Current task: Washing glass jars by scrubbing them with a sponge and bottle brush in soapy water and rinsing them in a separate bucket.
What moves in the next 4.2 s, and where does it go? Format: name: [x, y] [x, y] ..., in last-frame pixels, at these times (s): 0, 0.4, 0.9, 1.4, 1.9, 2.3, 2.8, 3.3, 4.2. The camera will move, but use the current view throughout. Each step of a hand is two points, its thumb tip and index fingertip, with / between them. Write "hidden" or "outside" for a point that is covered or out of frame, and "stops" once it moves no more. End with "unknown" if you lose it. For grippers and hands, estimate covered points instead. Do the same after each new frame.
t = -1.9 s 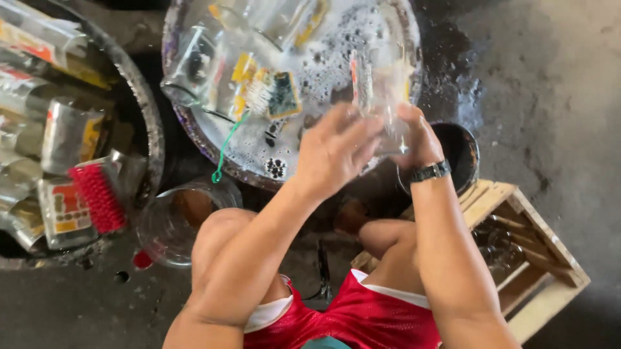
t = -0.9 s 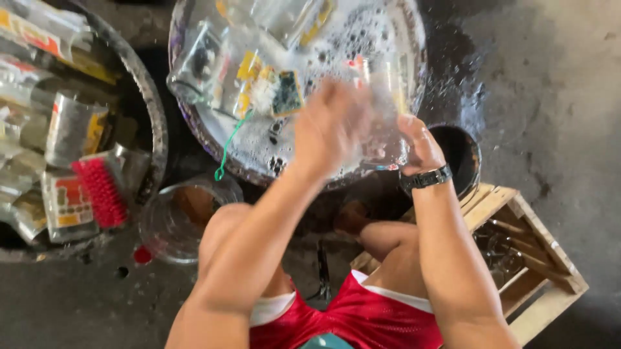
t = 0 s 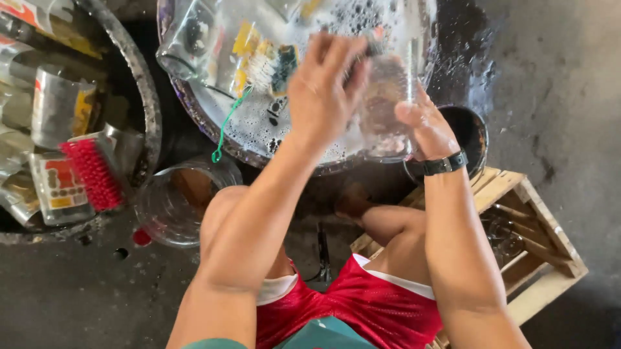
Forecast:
clear glass jar: [390, 102] [385, 103] [390, 101] [410, 79] [401, 90] [395, 88] [404, 84] [384, 96] [404, 87]
dark steel wool scrubber: [372, 46] hidden hidden hidden [373, 61] hidden hidden hidden hidden
left hand: [371, 73]/[371, 52] [375, 84]/[369, 76] [380, 103]/[382, 94] [394, 122]/[400, 114] [369, 86]/[373, 70] [394, 117]/[406, 107] [390, 109]/[392, 114] [366, 76]/[371, 57] [383, 99]/[385, 85]
right hand: [397, 109]/[393, 64] [400, 100]/[386, 71] [404, 98]/[387, 67] [436, 73]/[399, 61] [422, 77]/[385, 67] [398, 91]/[396, 56] [417, 117]/[413, 57] [413, 99]/[386, 59] [426, 87]/[400, 53]

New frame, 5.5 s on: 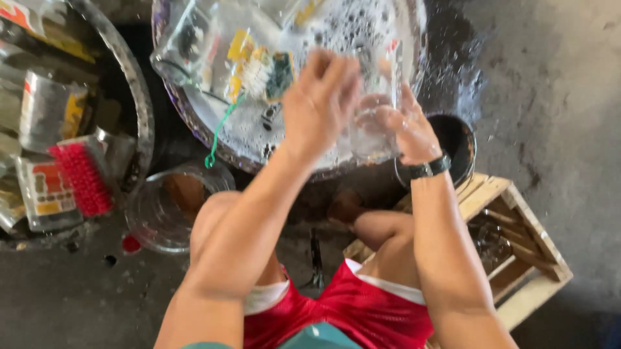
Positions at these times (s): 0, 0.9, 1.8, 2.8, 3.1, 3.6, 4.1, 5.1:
clear glass jar: [376, 102] [382, 87] [379, 111] [381, 108] [386, 110] [394, 98] [408, 102] [390, 103]
left hand: [358, 80]/[354, 86] [374, 125]/[378, 122] [355, 77]/[354, 80] [360, 86]/[361, 79] [362, 80]/[361, 80] [381, 115]/[379, 116] [381, 122]/[376, 125] [367, 85]/[365, 82]
right hand: [385, 115]/[386, 82] [404, 93]/[381, 75] [392, 115]/[380, 72] [393, 109]/[380, 67] [401, 109]/[384, 71] [415, 97]/[397, 65] [420, 101]/[385, 62] [393, 102]/[384, 63]

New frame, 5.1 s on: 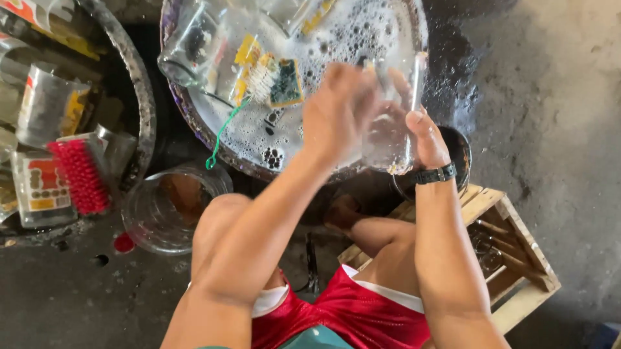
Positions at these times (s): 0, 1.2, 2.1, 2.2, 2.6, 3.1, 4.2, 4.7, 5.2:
clear glass jar: [395, 111] [417, 80] [418, 101] [410, 99] [383, 101] [377, 109] [368, 103] [367, 107] [376, 91]
dark steel wool scrubber: [363, 64] [378, 91] hidden hidden hidden hidden hidden hidden hidden
left hand: [376, 93]/[374, 90] [394, 108]/[397, 97] [267, 105]/[275, 111] [269, 100]/[272, 112] [308, 133]/[295, 138] [333, 110]/[328, 118] [376, 99]/[373, 109] [354, 94]/[343, 97] [286, 73]/[276, 59]
right hand: [399, 111]/[391, 72] [447, 76]/[406, 57] [409, 92]/[431, 84] [401, 93]/[423, 87] [366, 102]/[398, 99] [366, 102]/[392, 104] [397, 100]/[379, 107] [386, 99]/[355, 96] [374, 88]/[387, 83]

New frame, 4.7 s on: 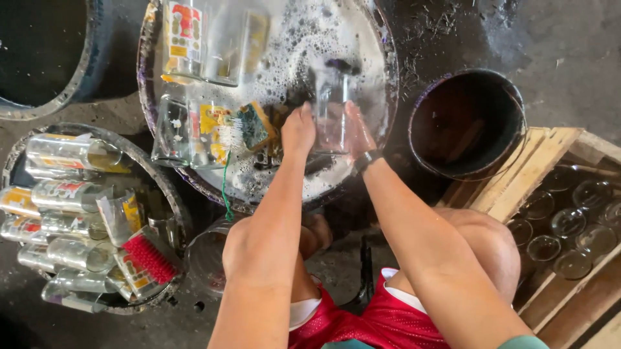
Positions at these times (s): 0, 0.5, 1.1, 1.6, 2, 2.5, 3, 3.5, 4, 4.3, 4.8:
clear glass jar: [335, 109] [333, 91] [331, 98] [324, 97] [334, 92] [339, 102] [339, 109] [320, 118] [312, 120] [323, 110] [320, 110]
yellow and green sponge: [255, 126] [251, 124] [284, 101] [320, 108] [329, 84] [318, 136] [313, 108] [324, 98] [341, 139] [317, 92] [326, 120]
left hand: [309, 107]/[310, 109] [239, 121]/[226, 115] [277, 121]/[271, 105] [312, 131]/[312, 115] [325, 110]/[315, 87] [320, 150]/[321, 143] [307, 132]/[306, 122] [302, 117]/[306, 106] [323, 155]/[330, 141] [297, 141]/[307, 123] [305, 148]/[306, 132]
right hand: [344, 95]/[324, 101] [322, 94]/[347, 73] [329, 86]/[338, 78] [339, 86]/[330, 81] [354, 82]/[334, 72] [356, 70]/[327, 86] [356, 82]/[304, 89] [331, 111]/[300, 91] [307, 99]/[296, 86] [332, 92]/[314, 86] [332, 106]/[313, 87]

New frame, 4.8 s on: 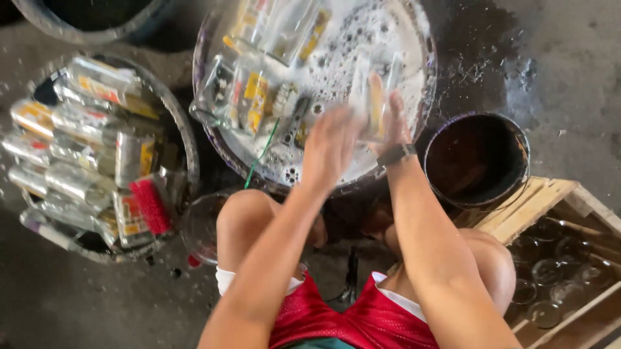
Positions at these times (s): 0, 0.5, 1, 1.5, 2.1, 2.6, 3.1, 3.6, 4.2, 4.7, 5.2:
clear glass jar: [375, 95] [374, 94] [373, 95] [378, 98] [377, 104] [372, 88] [386, 104] [378, 109] [356, 86] [347, 118] [417, 80]
yellow and green sponge: [373, 109] [368, 117] [366, 126] [373, 124] [281, 96] [282, 102] stops
left hand: [353, 124]/[359, 109] [352, 136]/[352, 114] [353, 136]/[362, 121] [358, 137]/[366, 122] [284, 105]/[277, 95] [391, 110]/[348, 86] [319, 119]/[320, 126] [325, 121]/[323, 125] [373, 107]/[339, 85] [366, 140]/[291, 117] [255, 131]/[252, 136]
right hand: [391, 91]/[372, 76] [393, 85]/[360, 71] [391, 80]/[361, 64] [388, 84]/[360, 80] [403, 90]/[375, 88] [392, 97]/[368, 94] [373, 107]/[397, 94] [357, 99]/[380, 96] [383, 90]/[363, 81] [364, 93]/[345, 101] [435, 60]/[443, 45]

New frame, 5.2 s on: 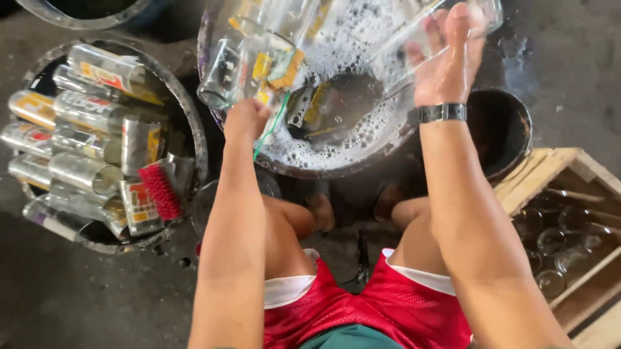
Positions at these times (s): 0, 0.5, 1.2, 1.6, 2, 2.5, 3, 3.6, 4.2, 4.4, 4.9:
clear glass jar: [437, 41] [418, 50] [413, 49] [417, 45] [419, 41] [432, 34] [428, 34] [432, 31] [434, 20] [424, 22] [426, 18]
bottle brush with green handle: [285, 100] [286, 93] [306, 102] [344, 93] [386, 61] [402, 52] [397, 51] [404, 49] [405, 37] [407, 40] [408, 34]
left hand: [268, 109]/[264, 115] [259, 138]/[259, 141] [272, 165]/[266, 170] [303, 154]/[302, 146] [340, 111]/[336, 102] [349, 106]/[352, 120] [344, 110]/[353, 130] [351, 107]/[359, 128] [352, 104]/[351, 123] [352, 104]/[342, 117] [352, 98]/[342, 112]
right hand: [460, 14]/[460, 7] [431, 23]/[473, 26] [462, 32]/[424, 35] [476, 17]/[423, 20] [482, 13]/[440, 11] [482, 24]/outside [479, 8]/outside [493, 12]/outside outside outside outside

